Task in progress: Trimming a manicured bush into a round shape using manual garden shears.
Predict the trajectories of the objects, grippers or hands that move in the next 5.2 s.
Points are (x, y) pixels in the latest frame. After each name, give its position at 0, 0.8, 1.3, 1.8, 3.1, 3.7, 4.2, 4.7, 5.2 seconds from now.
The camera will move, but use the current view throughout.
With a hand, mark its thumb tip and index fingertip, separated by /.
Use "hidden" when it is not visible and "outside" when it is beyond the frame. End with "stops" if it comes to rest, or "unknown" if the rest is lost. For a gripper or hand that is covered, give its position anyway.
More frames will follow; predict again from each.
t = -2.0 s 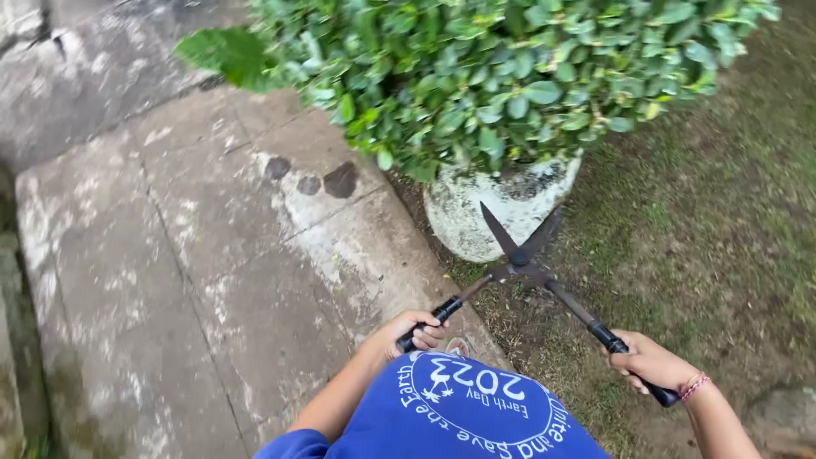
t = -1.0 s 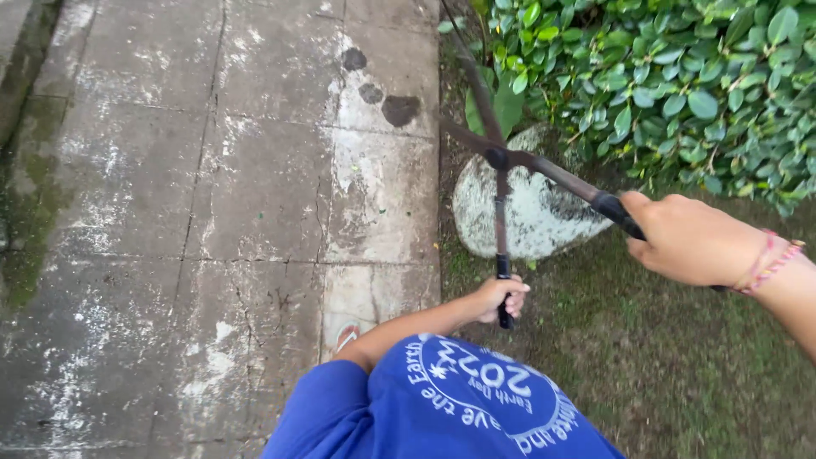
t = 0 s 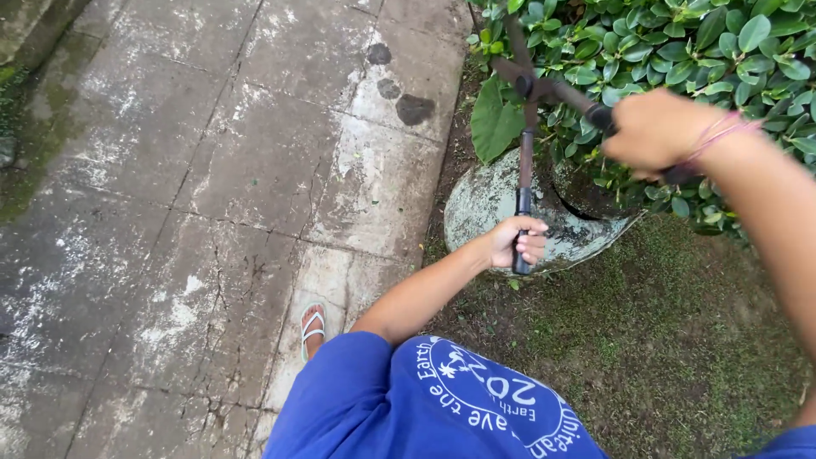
garden shears with black handles: (528, 88) (510, 88) (540, 71) (500, 67) (454, 4) (452, 10) outside (511, 14) (466, 59)
left hand: (545, 227)/(525, 231) (544, 194)/(525, 199) (515, 214)/(503, 215) (511, 190)/(492, 191) (445, 123)/(429, 124) (436, 146)/(419, 144) (475, 106)/(457, 105) (495, 105)/(481, 104) (424, 162)/(410, 162)
right hand: (614, 151)/(638, 158) (544, 158)/(557, 157) (635, 97)/(667, 103) (547, 118)/(564, 134) (480, 51)/(498, 65) (491, 41)/(505, 55) (495, 50)/(501, 66) (501, 72)/(513, 81) (506, 101)/(511, 107)

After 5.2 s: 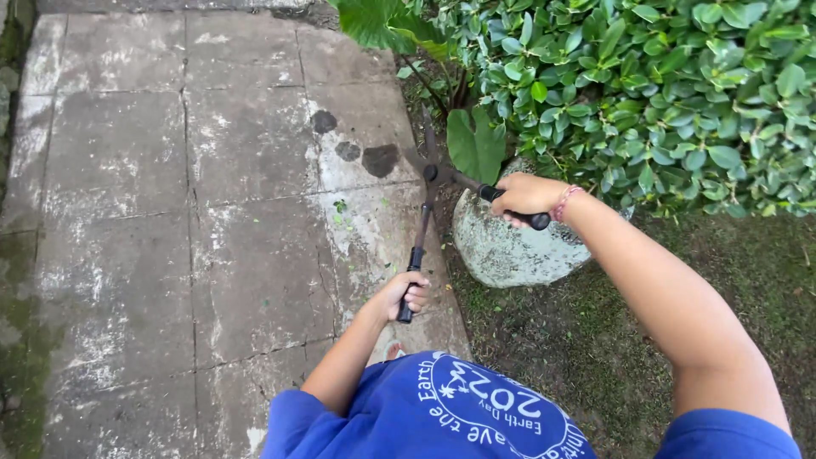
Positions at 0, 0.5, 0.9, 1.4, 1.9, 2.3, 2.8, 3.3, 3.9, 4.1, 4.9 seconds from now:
garden shears with black handles: (432, 173) (473, 113) (472, 51) (450, 46) (448, 25) (442, 25) (435, 33) (409, 54) (513, 50) (508, 44) (504, 17)
left hand: (427, 279)/(413, 283) (455, 214)/(447, 230) (448, 141)/(443, 165) (437, 141)/(428, 161) (430, 122)/(421, 141) (428, 126)/(420, 143) (424, 129)/(416, 146) (401, 170)/(393, 182) (442, 187)/(427, 202) (447, 176)/(434, 191) (459, 150)/(448, 162)
right hand: (494, 211)/(500, 213) (530, 181)/(533, 182) (503, 94)/(512, 105) (474, 66)/(491, 81) (462, 48)/(477, 65) (460, 69)/(477, 88) (454, 70)/(472, 86) (439, 109)/(449, 116) (632, 151)/(640, 130) (601, 124)/(605, 119) (537, 93)/(541, 97)

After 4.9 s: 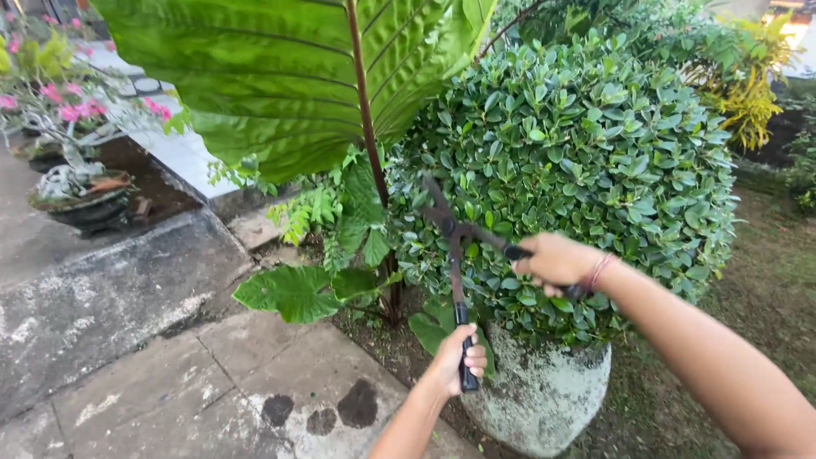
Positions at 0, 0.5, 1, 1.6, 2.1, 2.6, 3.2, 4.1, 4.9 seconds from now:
garden shears with black handles: (450, 227) (449, 218) (444, 224) (436, 204) (421, 202) (422, 206) (468, 179) (455, 133) (558, 139)
left hand: (472, 323)/(471, 337) (476, 305)/(473, 318) (470, 310)/(468, 323) (456, 291)/(454, 302) (441, 286)/(440, 298) (437, 289)/(433, 298) (436, 263)/(428, 268) (453, 226)/(446, 228) (485, 227)/(476, 230)
right hand: (519, 264)/(517, 262) (494, 268)/(503, 264) (495, 272)/(503, 271) (498, 217)/(497, 219) (472, 232)/(475, 234) (472, 277)/(473, 268) (562, 243)/(545, 228) (490, 221)/(491, 212) (631, 243)/(630, 238)

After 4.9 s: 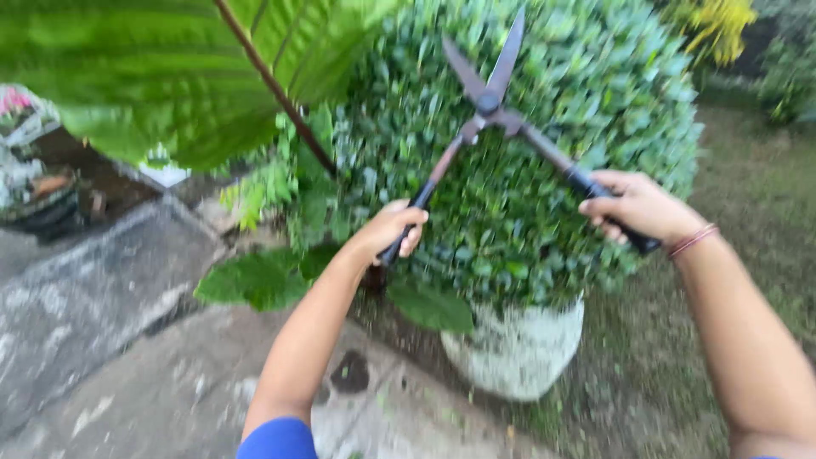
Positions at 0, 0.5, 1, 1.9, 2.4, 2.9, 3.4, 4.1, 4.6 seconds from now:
garden shears with black handles: (488, 106) (490, 89) (536, 80) (569, 42) (582, 42) (676, 99) (716, 108) (702, 21) (745, 15)
left hand: (424, 219)/(415, 224) (439, 203)/(432, 204) (453, 203)/(443, 207) (533, 131)/(523, 133) (569, 133)/(563, 140) (578, 211)/(566, 207) (639, 195)/(630, 196) (693, 86)/(685, 86) (705, 63)/(696, 72)
right hand: (582, 215)/(581, 209) (573, 191)/(573, 186) (636, 201)/(624, 186) (626, 132)/(616, 132) (599, 132)/(602, 135) (778, 202)/(735, 190) (795, 196)/(767, 191) (718, 93)/(710, 99) (782, 73)/(760, 82)

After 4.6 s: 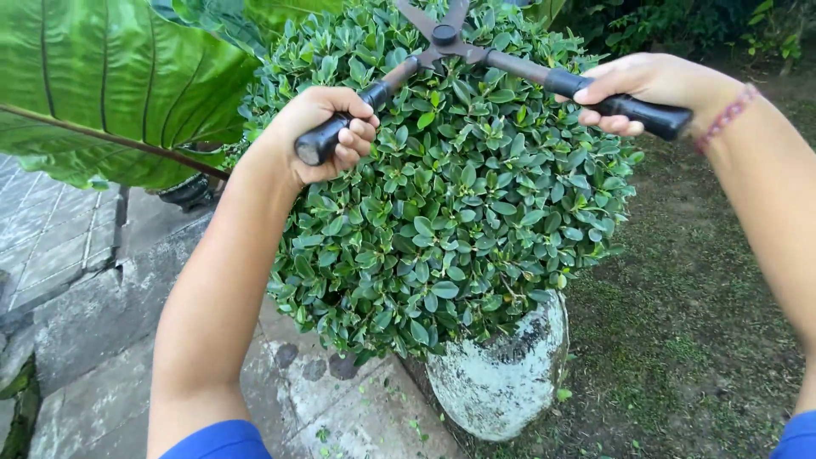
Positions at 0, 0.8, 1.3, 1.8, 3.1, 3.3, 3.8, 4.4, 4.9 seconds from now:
garden shears with black handles: (445, 38) outside outside outside (628, 20) (615, 75) (619, 86) (688, 151) (676, 153)
left hand: (364, 108)/(365, 117) (474, 19)/(466, 23) (484, 21)/(477, 27) (452, 32)/(456, 52) (549, 87)/(543, 96) (557, 148)/(548, 154) (628, 188)/(616, 193) (682, 217)/(663, 217) (683, 242)/(669, 236)
right hand: (580, 94)/(568, 104) (511, 23)/(535, 38) (518, 38)/(528, 43) outside/(599, 7) (709, 107)/(705, 117) (685, 171)/(671, 172) (654, 204)/(634, 182) (714, 287)/(696, 274) (679, 265)/(675, 269)

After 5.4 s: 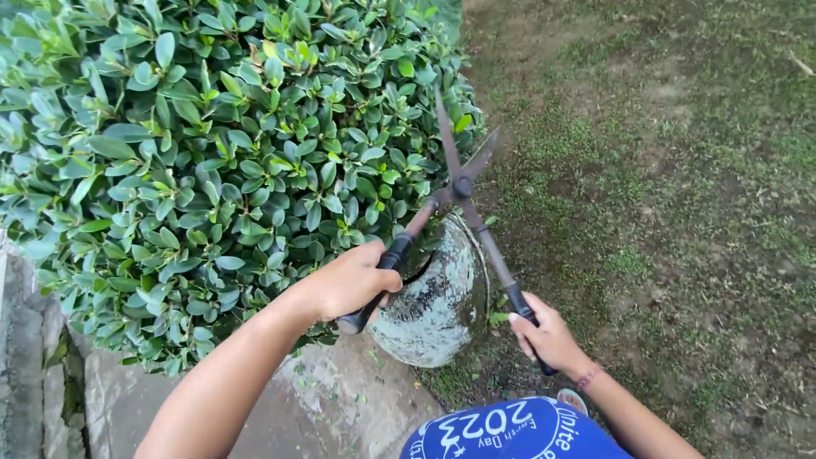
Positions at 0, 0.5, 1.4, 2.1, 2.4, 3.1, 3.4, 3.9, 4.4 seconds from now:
garden shears with black handles: (460, 189) (463, 169) (483, 157) (525, 138) (520, 135) (573, 131) (548, 75) (504, 56) (537, 45)
left hand: (399, 285)/(389, 281) (458, 287)/(440, 275) (513, 255)/(486, 250) (534, 233)/(513, 231) (577, 244)/(554, 239) (595, 198)/(569, 190) (568, 138)/(551, 136) (570, 75)/(552, 80) (646, 49)/(626, 59)
right hand: (512, 319)/(507, 297) (487, 285)/(490, 282) (506, 255)/(504, 263) (563, 242)/(568, 248) (556, 238)/(561, 243) (604, 219)/(609, 219) (585, 157)/(591, 159) (566, 107)/(568, 107) (602, 68)/(605, 69)

